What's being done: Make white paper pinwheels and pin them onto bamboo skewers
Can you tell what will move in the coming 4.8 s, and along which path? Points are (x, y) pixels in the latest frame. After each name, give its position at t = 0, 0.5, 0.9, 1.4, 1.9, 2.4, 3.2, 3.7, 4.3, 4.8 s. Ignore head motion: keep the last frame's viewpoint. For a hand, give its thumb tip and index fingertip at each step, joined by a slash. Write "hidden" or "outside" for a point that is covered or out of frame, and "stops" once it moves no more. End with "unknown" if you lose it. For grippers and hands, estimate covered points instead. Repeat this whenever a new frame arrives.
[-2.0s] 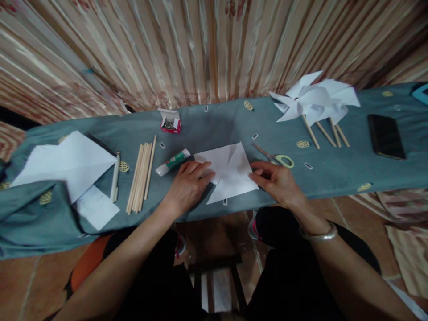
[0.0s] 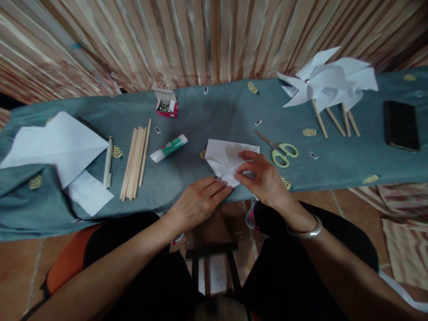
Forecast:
left hand: (222, 197)/(232, 189) (223, 198)/(231, 190) (222, 198)/(232, 191) (223, 198)/(232, 191) (225, 197)/(227, 193) (228, 196)/(230, 189) (203, 170)/(215, 166) (229, 195)/(232, 189) (224, 194)/(227, 190) (225, 196)/(228, 192)
right hand: (237, 174)/(236, 176) (236, 174)/(236, 175) (236, 174)/(235, 174) (236, 176)/(228, 173) (232, 177)/(218, 172) (234, 178)/(221, 173) (255, 165)/(253, 155) (257, 167)/(252, 164) (261, 186)/(247, 176) (244, 181)/(240, 182)

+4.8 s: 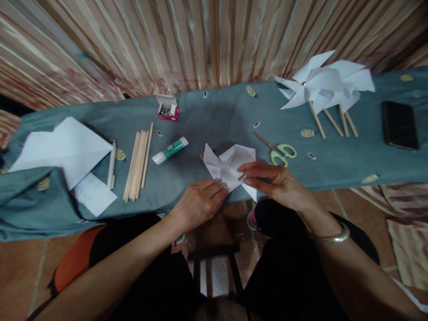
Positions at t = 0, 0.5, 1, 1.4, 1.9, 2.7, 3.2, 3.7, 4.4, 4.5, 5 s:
left hand: (225, 197)/(228, 193) (225, 197)/(228, 191) (225, 198)/(233, 190) (225, 197)/(232, 190) (225, 197)/(232, 189) (226, 197)/(230, 191) (227, 197)/(231, 189) (227, 197)/(231, 190) (229, 193)/(232, 187) (227, 193)/(230, 187) (211, 180)/(219, 176)
right hand: (243, 181)/(240, 182) (236, 173)/(235, 175) (235, 173)/(234, 177) (235, 173)/(233, 176) (235, 173)/(233, 176) (235, 177)/(226, 176) (239, 179)/(227, 174) (237, 180)/(224, 175) (242, 174)/(229, 163) (248, 167)/(238, 153) (256, 163)/(253, 153)

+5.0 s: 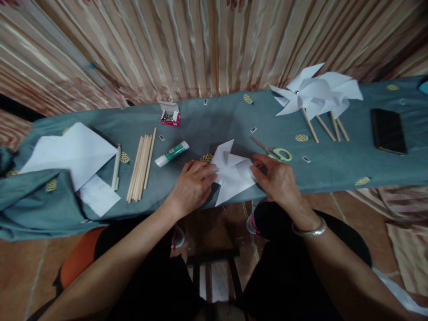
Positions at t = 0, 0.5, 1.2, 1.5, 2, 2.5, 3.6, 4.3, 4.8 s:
left hand: (210, 182)/(218, 178) (228, 199)/(230, 194) (214, 192)/(217, 190) (220, 192)/(221, 190) (219, 198)/(224, 194) (222, 200)/(232, 193) stops
right hand: (254, 166)/(250, 157) (256, 167)/(249, 160) (247, 192)/(238, 185) (242, 192)/(236, 189) (241, 184)/(236, 184) (230, 178)/(231, 181) (230, 178)/(229, 177) (229, 179)/(225, 177) (236, 182)/(224, 179)

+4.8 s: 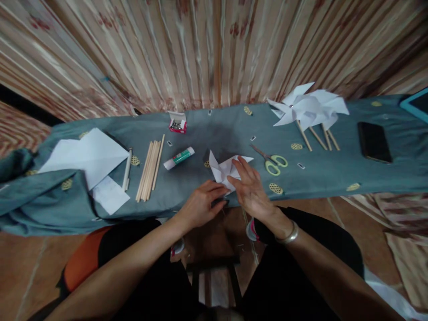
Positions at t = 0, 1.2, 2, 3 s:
left hand: (224, 200)/(232, 193) (220, 189)/(230, 185) stops

